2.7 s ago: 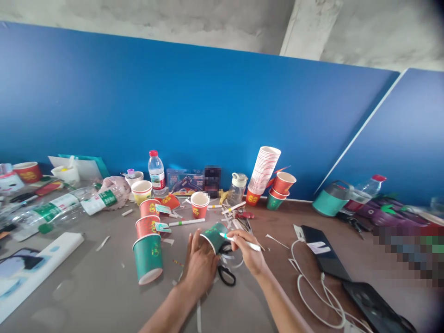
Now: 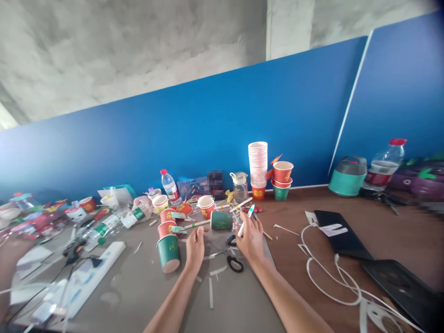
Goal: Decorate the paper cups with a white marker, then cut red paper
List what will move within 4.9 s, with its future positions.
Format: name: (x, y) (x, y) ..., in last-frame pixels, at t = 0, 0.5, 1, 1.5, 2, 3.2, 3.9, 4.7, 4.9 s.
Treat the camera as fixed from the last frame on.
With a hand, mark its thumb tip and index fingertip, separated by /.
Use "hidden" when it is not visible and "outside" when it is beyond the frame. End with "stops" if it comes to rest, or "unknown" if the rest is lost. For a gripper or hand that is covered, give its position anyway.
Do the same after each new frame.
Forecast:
white marker with teal band: (246, 220) (243, 219) (246, 220) (237, 225) (228, 243) (224, 243) (225, 245) stops
left hand: (201, 227)/(207, 233) (192, 207)/(190, 202) unknown
right hand: (241, 226)/(240, 213) (241, 226)/(237, 214) (242, 224)/(240, 210) (232, 230)/(231, 215) (226, 244)/(218, 237) (224, 244)/(215, 241) (226, 245)/(217, 243) (222, 249)/(213, 248) (223, 247)/(215, 247)

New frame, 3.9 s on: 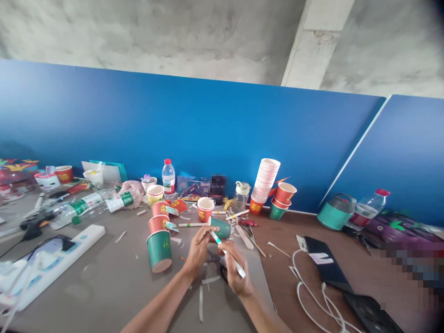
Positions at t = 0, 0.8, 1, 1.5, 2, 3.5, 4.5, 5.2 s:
green paper cup: (221, 228) (221, 228) (221, 228) (221, 228) (221, 228) (218, 231) (232, 232) (221, 227)
white marker with teal band: (228, 253) (225, 258) (226, 256) (232, 255) (233, 255) (238, 237) hidden (234, 235)
small paper strip: (210, 224) (209, 224) (209, 223) (211, 237) (212, 238) (206, 228) hidden hidden
left hand: (213, 236)/(217, 231) (211, 233)/(216, 233) (210, 233)/(214, 233) (214, 231)/(214, 240) (216, 232)/(215, 245) (205, 234)/(205, 219) (197, 232)/(199, 220) (197, 238)/(199, 228)
right hand: (228, 253)/(218, 250) (225, 258)/(214, 254) (226, 256)/(216, 253) (227, 252)/(220, 259) (228, 250)/(221, 258) (237, 246)/(246, 223) (228, 238)/(244, 224) (234, 236)/(233, 228)

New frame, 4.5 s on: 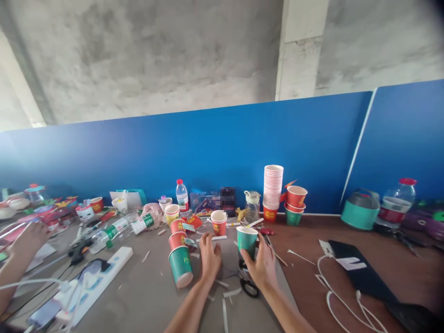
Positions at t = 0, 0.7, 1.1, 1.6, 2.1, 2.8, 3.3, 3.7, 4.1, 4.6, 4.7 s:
green paper cup: (247, 241) (236, 237) stops
black-handled scissors: (243, 277) (243, 277) (243, 277) (243, 277) (243, 277) (234, 275) (241, 277) (241, 274) (244, 268) (258, 259) (253, 259)
red paper piece with gold print: (194, 221) (194, 221) (194, 221) hidden hidden (218, 232) (217, 238) (215, 237) (211, 240) (213, 241) (216, 243)
left hand: (214, 245)/(215, 234) (215, 252)/(216, 242) (215, 247)/(214, 234) (207, 223)/(205, 218) (203, 213)/(202, 210) (217, 236)/(211, 240) (217, 242)/(214, 244) (216, 241)/(214, 242) (214, 242)/(214, 241) (216, 244)/(217, 245) (217, 245)/(218, 245)
right hand: (244, 249)/(257, 233) (250, 247)/(249, 238) (253, 243)/(251, 238) (259, 240)/(255, 237) (264, 237)/(258, 237) (240, 262)/(234, 261) (246, 274)/(239, 270) (255, 282)/(239, 270) (260, 277)/(245, 264) (260, 264)/(254, 249) (249, 259)/(248, 244)

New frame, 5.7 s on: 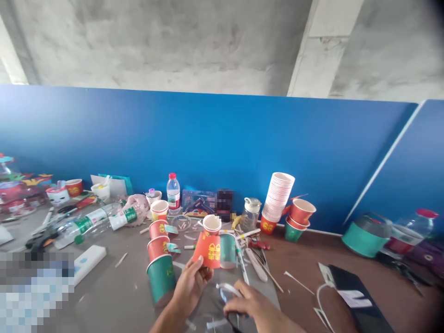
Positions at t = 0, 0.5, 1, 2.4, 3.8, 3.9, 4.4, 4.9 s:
black-handled scissors: (230, 313) hidden hidden (240, 276) (224, 289) (225, 290) (221, 288) (221, 281)
red paper piece with gold print: (207, 251) (207, 252) (209, 251) (212, 250) stops
thin white paper ring: (229, 292) (226, 308) (221, 329) stops
left hand: (204, 256)/(203, 258) (203, 257)/(201, 261) (206, 257)/(205, 259) (209, 260)/(209, 261) (216, 269)/(213, 267) stops

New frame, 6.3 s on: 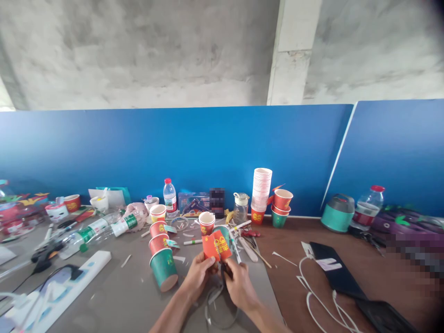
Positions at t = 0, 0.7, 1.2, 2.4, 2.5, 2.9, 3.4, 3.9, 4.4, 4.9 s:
black-handled scissors: (223, 265) (233, 254) (228, 260) (235, 254) (234, 255) (241, 251) (227, 264) (225, 267) (221, 271) (220, 269)
red paper piece with gold print: (212, 246) (218, 254) (219, 256) (219, 254) (224, 267) (223, 259) (206, 248) stops
left hand: (217, 258)/(215, 260) (221, 262)/(220, 265) (216, 256)/(220, 255) (217, 257)/(213, 251) (223, 266)/(219, 260) (221, 260)/(219, 261) (209, 249)/(208, 247) stops
right hand: (227, 272)/(219, 270) (230, 260)/(231, 247) (231, 267)/(223, 252) (232, 259)/(231, 245) (233, 260)/(231, 246) (236, 255)/(236, 244) (223, 270)/(220, 254) (223, 272)/(220, 259) (221, 279)/(218, 270) (220, 279)/(216, 270)

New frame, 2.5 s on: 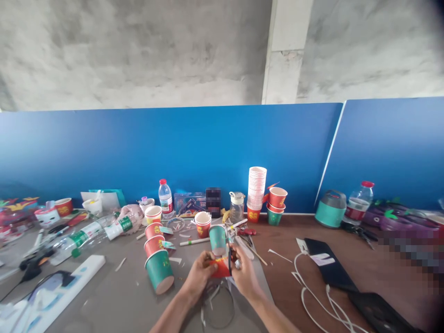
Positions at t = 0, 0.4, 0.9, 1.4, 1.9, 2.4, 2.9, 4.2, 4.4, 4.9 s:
black-handled scissors: (230, 254) (237, 250) (223, 264) (221, 267) (217, 270) (216, 269) (214, 269) (219, 265) stops
red paper piece with gold print: (220, 266) (219, 258) (202, 248) (204, 246) (202, 246) (201, 246) (200, 246) (208, 251) stops
left hand: (219, 265)/(215, 260) (217, 260)/(215, 260) (205, 249)/(204, 247) (207, 250)/(206, 246) (204, 249)/(204, 245) (203, 249)/(204, 245) (204, 248)/(203, 246) (209, 254)/(211, 251) (210, 255)/(213, 251) (213, 257)/(215, 251)
right hand: (229, 258)/(227, 245) (232, 254)/(232, 243) (219, 269)/(216, 253) (219, 271)/(216, 259) (218, 278)/(214, 269) (216, 278)/(212, 270) (217, 277)/(212, 272) (218, 266)/(214, 267) stops

